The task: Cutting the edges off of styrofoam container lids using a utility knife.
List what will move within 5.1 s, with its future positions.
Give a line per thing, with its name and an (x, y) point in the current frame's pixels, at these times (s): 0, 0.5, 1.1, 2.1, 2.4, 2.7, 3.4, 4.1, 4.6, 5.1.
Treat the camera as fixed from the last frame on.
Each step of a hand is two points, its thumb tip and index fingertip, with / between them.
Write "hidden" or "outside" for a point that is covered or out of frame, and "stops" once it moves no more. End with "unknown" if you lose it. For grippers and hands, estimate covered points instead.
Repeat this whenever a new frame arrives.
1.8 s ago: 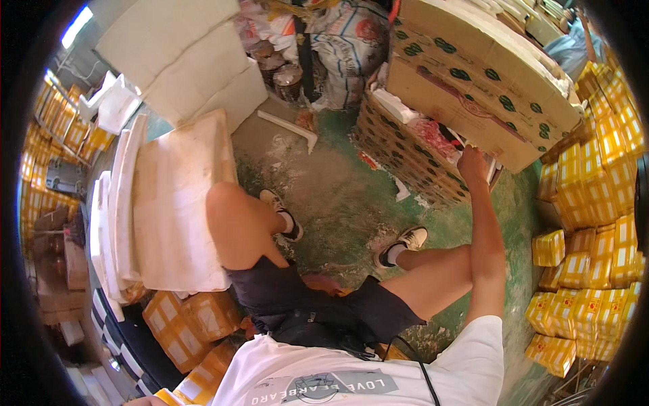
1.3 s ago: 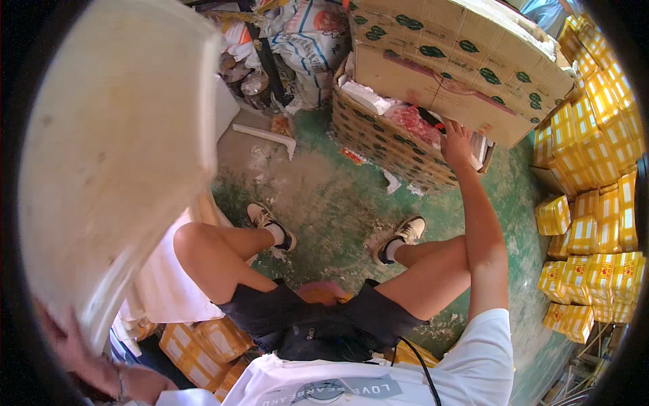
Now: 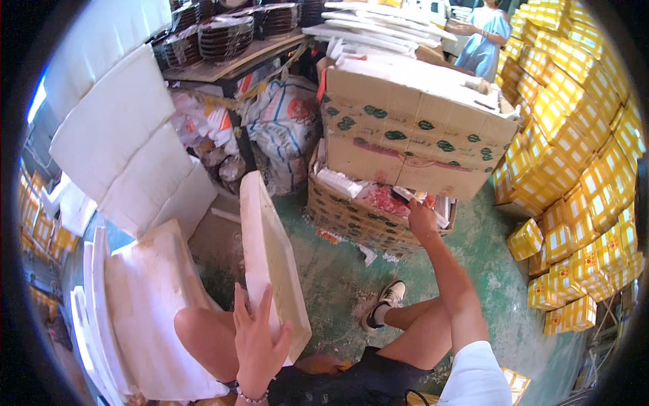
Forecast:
stained white styrofoam lid: (272, 266) (276, 263) (283, 267) (305, 267) (287, 267) (286, 272) (269, 260) (268, 247) (273, 242) (267, 239)
red and black utility knife: (405, 198) (411, 211) (430, 182) (376, 225) (349, 249) (343, 256) (290, 251) (287, 253) stops
left hand: (284, 324)/(266, 286) (288, 314)/(284, 295) (285, 310)/(287, 294) (309, 288)/(312, 276) (285, 270)/(290, 250) (283, 272)/(287, 252) (258, 240)/(257, 228) (255, 230)/(260, 197) (260, 233)/(271, 202) (256, 234)/(263, 210)
right hand: (414, 211)/(415, 201) (409, 216)/(416, 205) (435, 184)/(425, 192) (378, 228)/(369, 229) (349, 243)/(342, 251) (341, 251)/(341, 258) (294, 256)/(301, 255) (287, 259)/(291, 257) stops

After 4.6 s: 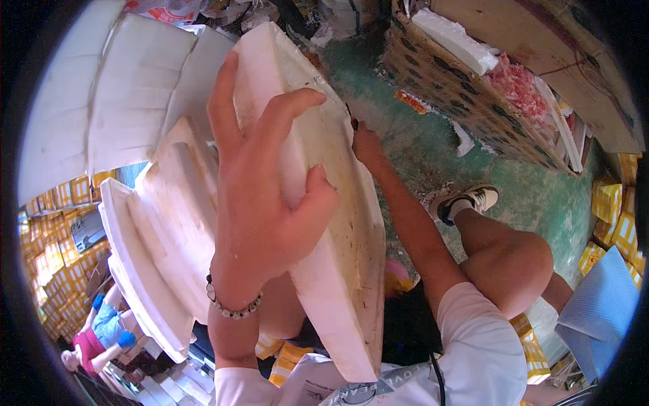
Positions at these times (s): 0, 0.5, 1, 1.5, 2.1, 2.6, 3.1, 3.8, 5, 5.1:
stained white styrofoam lid: (330, 208) (315, 201) (309, 197) (307, 198) (311, 208) (372, 175) (305, 217) (322, 256) (318, 236) (309, 241)
red and black utility knife: (354, 123) (351, 125) (351, 137) (354, 138) (354, 120) (394, 111) (346, 156) (369, 209) (380, 183) (376, 185)
left hand: (298, 178)/(319, 98) (289, 182)/(299, 122) (285, 182)/(294, 129) (277, 180)/(286, 128) (280, 173)/(287, 130) (304, 166)/(318, 121) (282, 166)/(291, 127) (289, 162)/(296, 128) (296, 178)/(283, 77) (284, 186)/(270, 86)
right hand: (354, 131)/(360, 125) (352, 134)/(357, 126) (350, 148)/(356, 136) (354, 146)/(361, 141) (353, 127)/(360, 121) (362, 123)/(366, 116) (352, 165)/(358, 156) (373, 220)/(378, 210) (382, 195)/(385, 193) (378, 199)/(380, 196)

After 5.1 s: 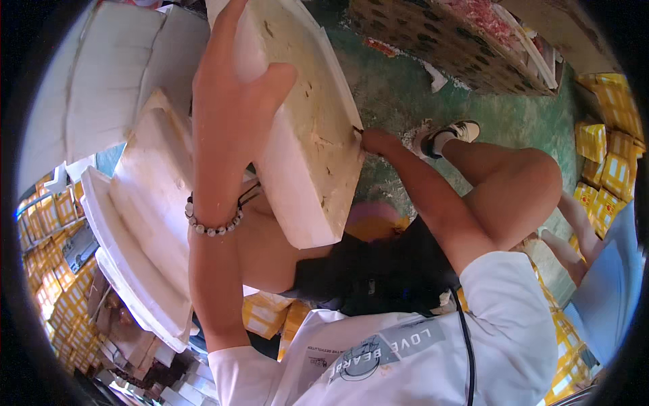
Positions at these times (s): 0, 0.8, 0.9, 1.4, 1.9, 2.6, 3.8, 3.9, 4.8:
stained white styrofoam lid: (302, 120) (343, 93) (315, 107) (348, 108) (325, 97) (180, 119) hidden hidden hidden
red and black utility knife: (361, 133) (385, 149) (361, 154) hidden hidden (377, 142) hidden hidden hidden
left hand: (274, 62)/outside (312, 34)/outside (294, 53)/outside (355, 43)/outside (282, 52)/outside (92, 264)/(64, 215) unknown
right hand: (364, 147)/(366, 144) (386, 156)/(386, 154) (363, 163)/(365, 158) (351, 159)/(354, 162) (356, 160)/(363, 156) (378, 151)/(383, 146) (372, 122)/(376, 116) (380, 116)/(384, 107) unknown

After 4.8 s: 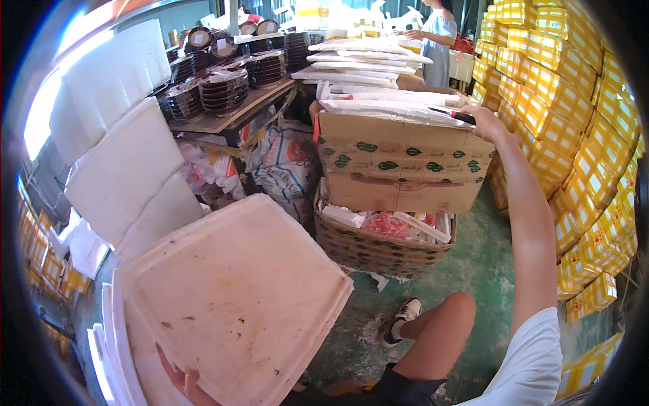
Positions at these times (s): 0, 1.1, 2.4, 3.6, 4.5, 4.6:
stained white styrofoam lid: hidden (254, 299) (304, 291) (317, 317) (311, 303) (311, 303)
red and black utility knife: (461, 117) (369, 272) (381, 274) (346, 280) (307, 288) (307, 286)
right hand: (476, 125)/(461, 111) (388, 278)/(375, 266) (400, 277)/(390, 264) (356, 288)/(353, 279) (309, 296)/(306, 283) (309, 294)/(305, 280)

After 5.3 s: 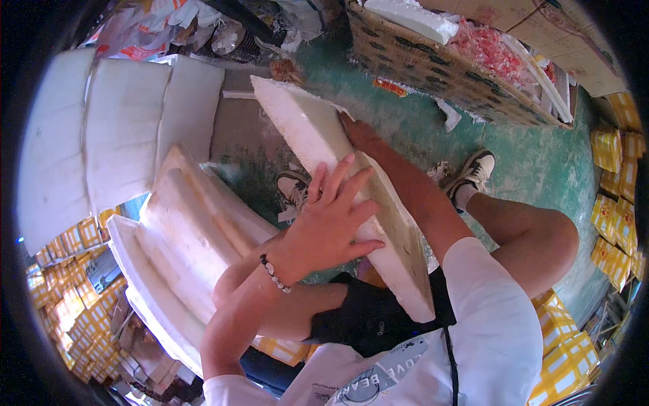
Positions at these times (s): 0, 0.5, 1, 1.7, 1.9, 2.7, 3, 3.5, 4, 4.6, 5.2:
stained white styrofoam lid: (355, 193) (353, 200) (358, 207) (357, 204) (340, 177) (342, 178) (347, 181) (345, 187) (340, 190) (350, 190) (353, 188)
red and black utility knife: (343, 118) (359, 150) (385, 188) (384, 200) (370, 175) (371, 183) (376, 189) (380, 197) (385, 202) (387, 208) (384, 211)
left hand: (378, 244)/(371, 209) (372, 241)/(366, 208) (370, 236)/(364, 204) (352, 216)/(360, 189) (351, 188)/(345, 149) (342, 188)/(339, 147) (349, 183)/(347, 145) (341, 184)/(342, 146) (335, 186)/(333, 149) (347, 185)/(346, 148) (347, 182)/(341, 134)
right hand: (346, 128)/(341, 111) (364, 162)/(358, 139) (392, 204)/(384, 180) (390, 218)/(384, 195) (372, 186)/(369, 167) (376, 200)/(373, 178) (379, 208)/(374, 183) (384, 207)/(376, 188) (392, 209)/(385, 200) (392, 216)/(387, 200) (383, 223)/(384, 204)

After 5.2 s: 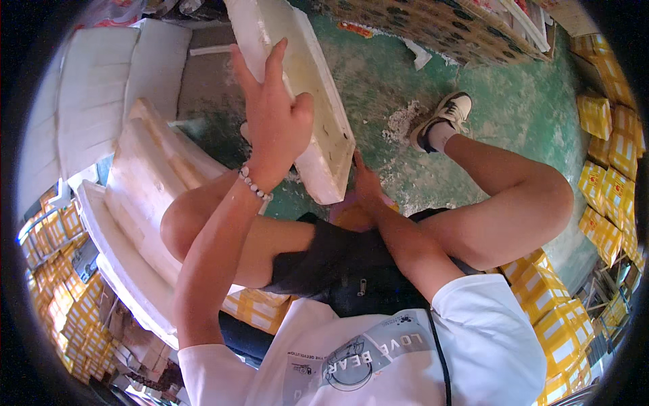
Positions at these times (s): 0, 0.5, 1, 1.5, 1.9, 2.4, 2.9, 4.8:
stained white styrofoam lid: (301, 96) (270, 78) (276, 74) (174, 113) (112, 190) (137, 217) (161, 193) (233, 128)
red and black utility knife: (356, 154) (346, 145) (351, 143) (328, 114) (377, 101) (287, 42) outside (358, 79)
L-shaped styrofoam edge strip: hidden hidden hidden hidden hidden (245, 95) (355, 29) hidden
left hand: (296, 92)/(285, 39) (262, 72)/(243, 30) (270, 67)/(249, 17) (125, 161)/(85, 122) (97, 282)/(56, 254) (151, 359)/(103, 317) (154, 332)/(124, 294) (223, 221)/(189, 203)
right hand: (354, 168)/(355, 147) (348, 156)/(353, 148) (349, 142)/(351, 151) (337, 122)/(342, 117) (379, 111)/(384, 108) (256, 64)/(273, 40) outside/(336, 12) (339, 82)/(343, 76)

